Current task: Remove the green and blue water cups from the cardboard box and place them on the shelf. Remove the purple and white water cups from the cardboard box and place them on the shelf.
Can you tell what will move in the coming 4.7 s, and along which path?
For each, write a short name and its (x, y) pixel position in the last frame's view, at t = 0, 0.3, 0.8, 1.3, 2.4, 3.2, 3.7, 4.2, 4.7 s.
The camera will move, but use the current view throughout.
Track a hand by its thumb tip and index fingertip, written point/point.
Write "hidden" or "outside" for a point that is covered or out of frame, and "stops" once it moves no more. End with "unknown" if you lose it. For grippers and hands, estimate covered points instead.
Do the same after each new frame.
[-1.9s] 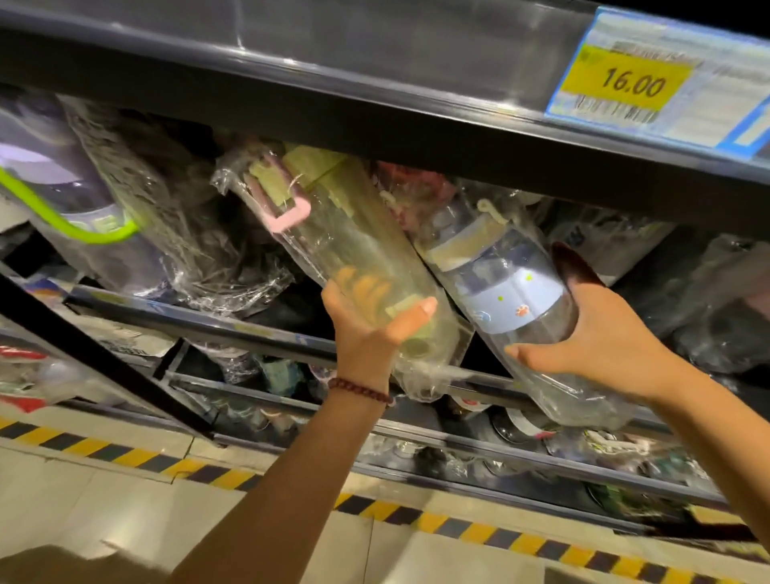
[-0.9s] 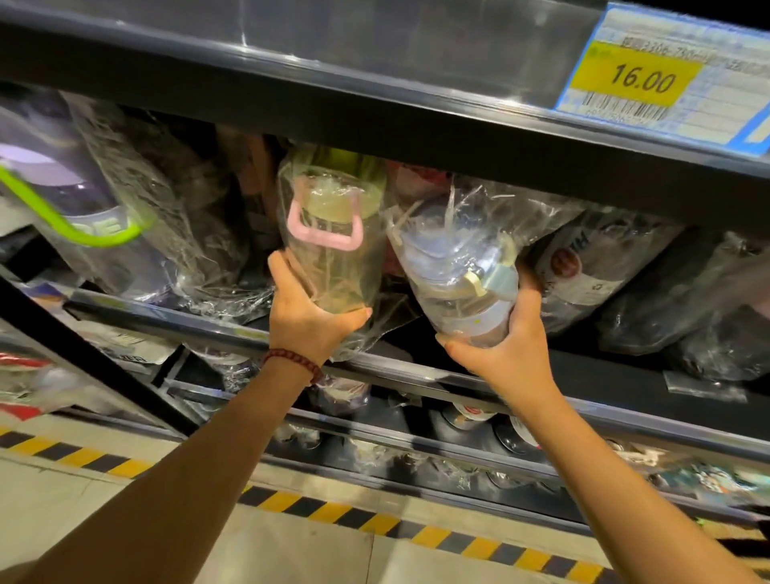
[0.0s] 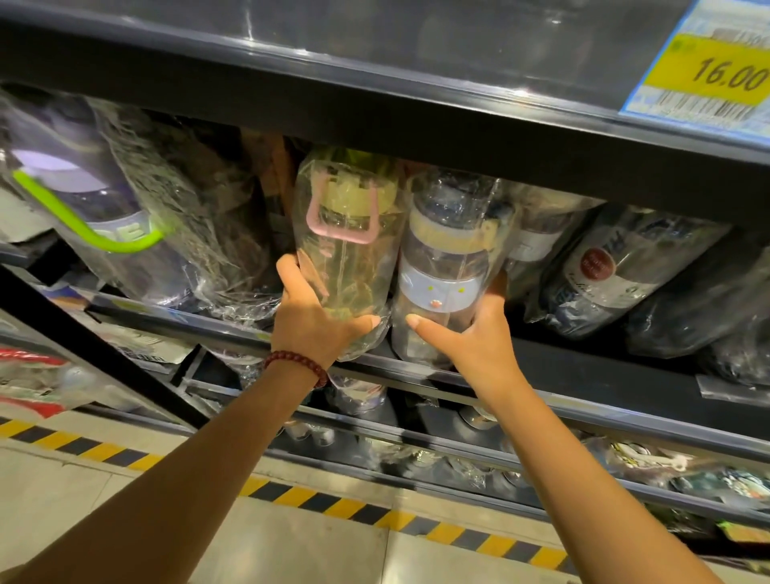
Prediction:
green bottle with pink handle: (346, 247) (348, 249) (348, 242) (345, 276) stops
blue bottle with pale blue band: (446, 265) (443, 266) (439, 262) (435, 283) stops
left hand: (380, 318)/(317, 271) (373, 320)/(324, 270) (379, 310)/(315, 279) (353, 344)/(309, 298) unknown
right hand: (405, 318)/(437, 289) (406, 321)/(449, 299) (401, 312)/(440, 275) (429, 332)/(479, 280) unknown

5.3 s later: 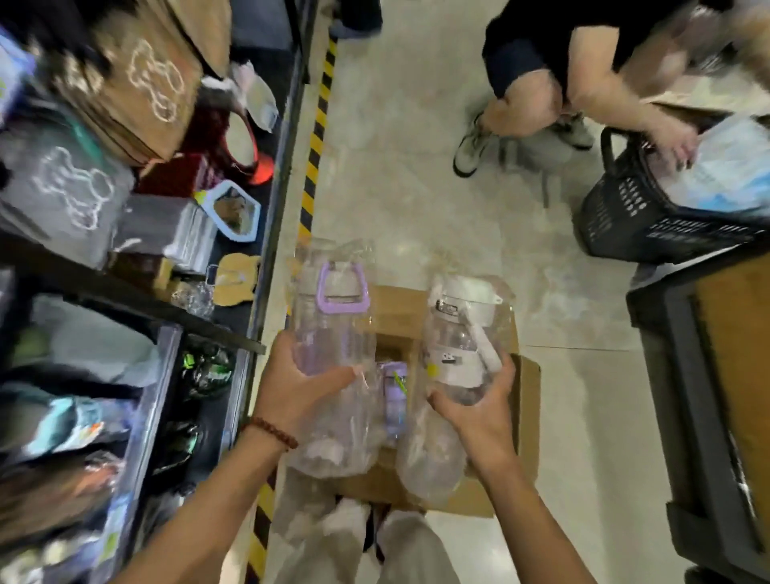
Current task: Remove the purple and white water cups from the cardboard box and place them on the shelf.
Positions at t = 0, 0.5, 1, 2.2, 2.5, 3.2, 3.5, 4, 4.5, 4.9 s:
clear bottle with purple handle: (333, 361) (63, 469) hidden hidden hidden hidden hidden hidden hidden hidden
clear bottle with white lid and white band: (451, 383) (368, 349) hidden hidden hidden hidden outside hidden hidden outside
left hand: (366, 373)/(323, 330) (153, 443)/(25, 393) unknown
right hand: (421, 394)/(482, 341) (341, 396)/(399, 222) unknown

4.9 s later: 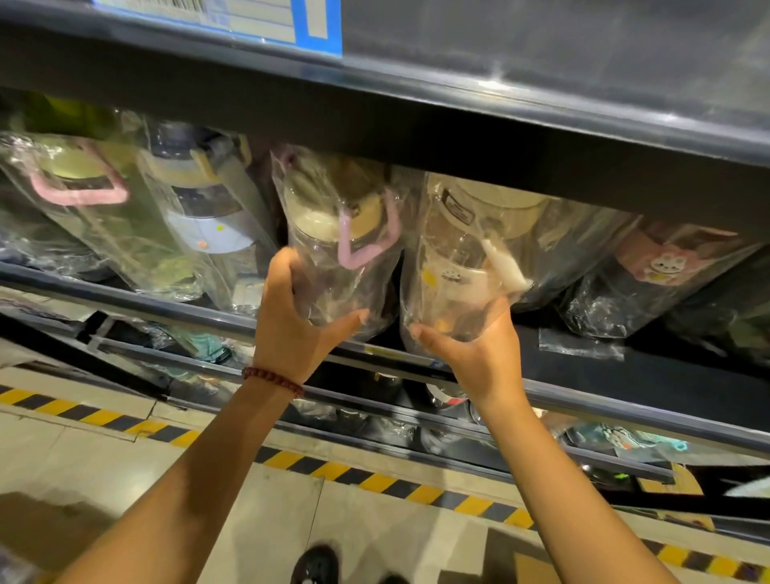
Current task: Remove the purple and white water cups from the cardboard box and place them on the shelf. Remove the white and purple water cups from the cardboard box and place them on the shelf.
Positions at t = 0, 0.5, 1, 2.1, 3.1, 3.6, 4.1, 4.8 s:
clear bottle with purple handle: (340, 247) (332, 241) (331, 260) stops
clear bottle with white lid and white band: (463, 265) (448, 263) (450, 276) stops
left hand: (371, 314)/(319, 268) (368, 297)/(308, 250) (363, 561)/(360, 418) unknown
right hand: (408, 327)/(458, 292) (390, 324)/(442, 276) outside/(549, 532) unknown

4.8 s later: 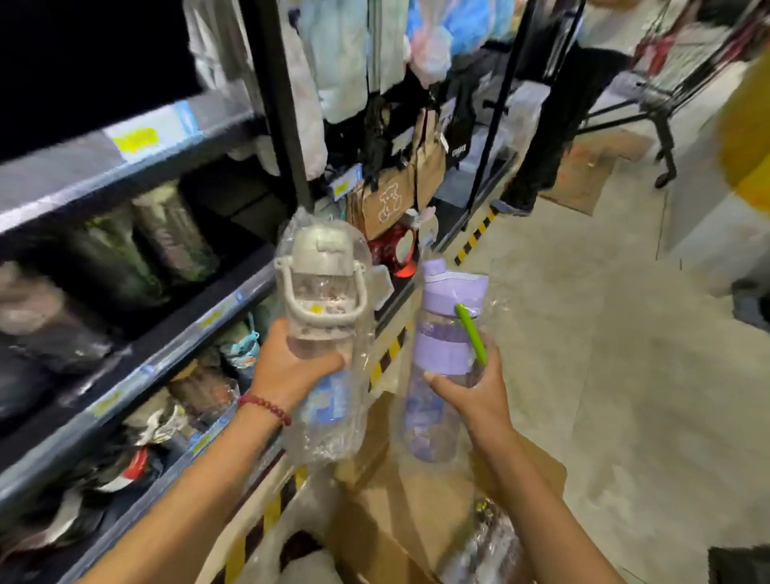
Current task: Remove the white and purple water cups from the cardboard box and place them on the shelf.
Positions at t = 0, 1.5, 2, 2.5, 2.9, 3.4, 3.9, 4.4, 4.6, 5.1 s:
clear bottle with white loop handle and blue insert: (325, 340) outside outside outside outside outside outside outside stops
purple bottle with green handle: (442, 361) (129, 318) (142, 278) (128, 283) (103, 299) (100, 303) (67, 319) (62, 324) (62, 329) (45, 334)
left hand: (347, 358)/(336, 321) (67, 388)/(28, 396) (42, 327)/outside (62, 356)/(7, 373) (34, 374)/outside (19, 386)/outside (29, 384)/outside (45, 411)/outside (43, 405)/outside (42, 418)/outside
right hand: (425, 379)/(462, 332) (146, 335)/(132, 278) (155, 292)/(156, 261) (135, 302)/(151, 276) (113, 316)/(124, 285) (88, 317)/(142, 263) (74, 349)/(98, 296) (93, 369)/(73, 315) (92, 376)/(89, 319) (99, 374)/(103, 325)

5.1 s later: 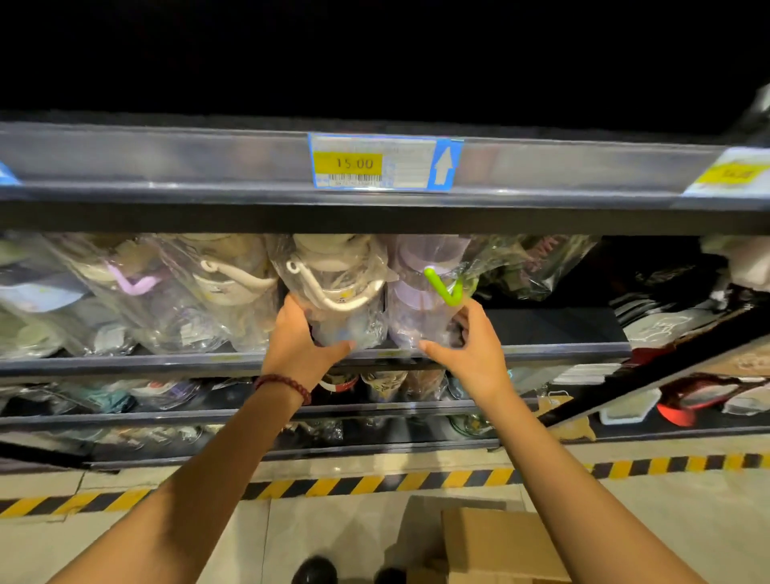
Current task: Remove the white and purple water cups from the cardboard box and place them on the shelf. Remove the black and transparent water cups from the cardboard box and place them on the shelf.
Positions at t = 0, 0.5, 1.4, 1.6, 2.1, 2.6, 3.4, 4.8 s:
left hand: (358, 339)/(321, 300) (411, 569)/(420, 447) outside outside outside outside outside unknown
right hand: (416, 342)/(444, 296) outside/(560, 530) unknown

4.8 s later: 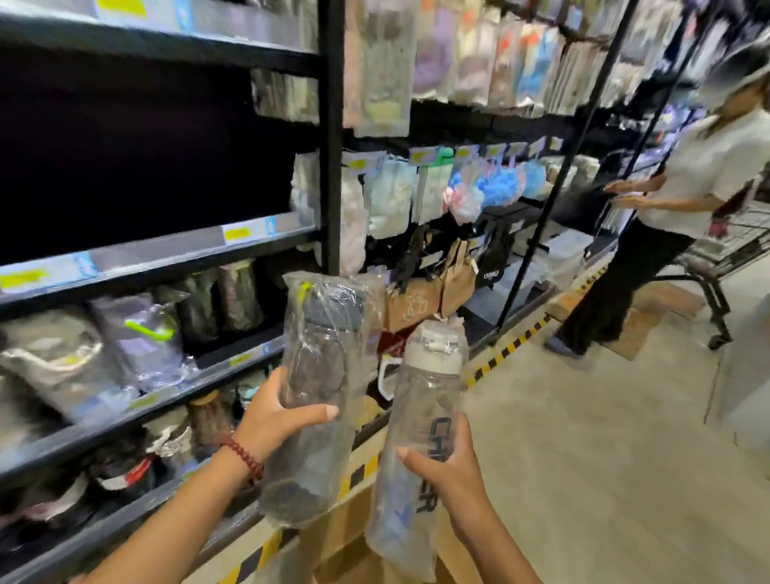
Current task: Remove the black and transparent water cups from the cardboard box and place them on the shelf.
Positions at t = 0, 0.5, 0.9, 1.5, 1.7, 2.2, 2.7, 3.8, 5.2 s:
smoky black bottle with green latch: (315, 400) (124, 392) (135, 404) (221, 339) (221, 335) (226, 309) (219, 312) (209, 317) (220, 318)
transparent CHEER bottle with white lid: (420, 446) (231, 387) (234, 385) (282, 323) (280, 310) (285, 300) (280, 297) (271, 301) (265, 301)
left hand: (339, 415)/(317, 363) (137, 394)/(128, 353) (151, 403)/(146, 369) (239, 337)/(216, 336) (244, 332)/(211, 331) (241, 300)/(208, 302) (237, 309)/(204, 306) (233, 314)/(201, 319) (236, 343)/(194, 339)
right hand: (397, 454)/(432, 397) (209, 393)/(244, 343) (215, 390)/(240, 344) (266, 336)/(283, 300) (267, 324)/(276, 287) (275, 311)/(278, 285) (269, 306)/(289, 292) (256, 308)/(268, 303) (266, 319)/(278, 301)

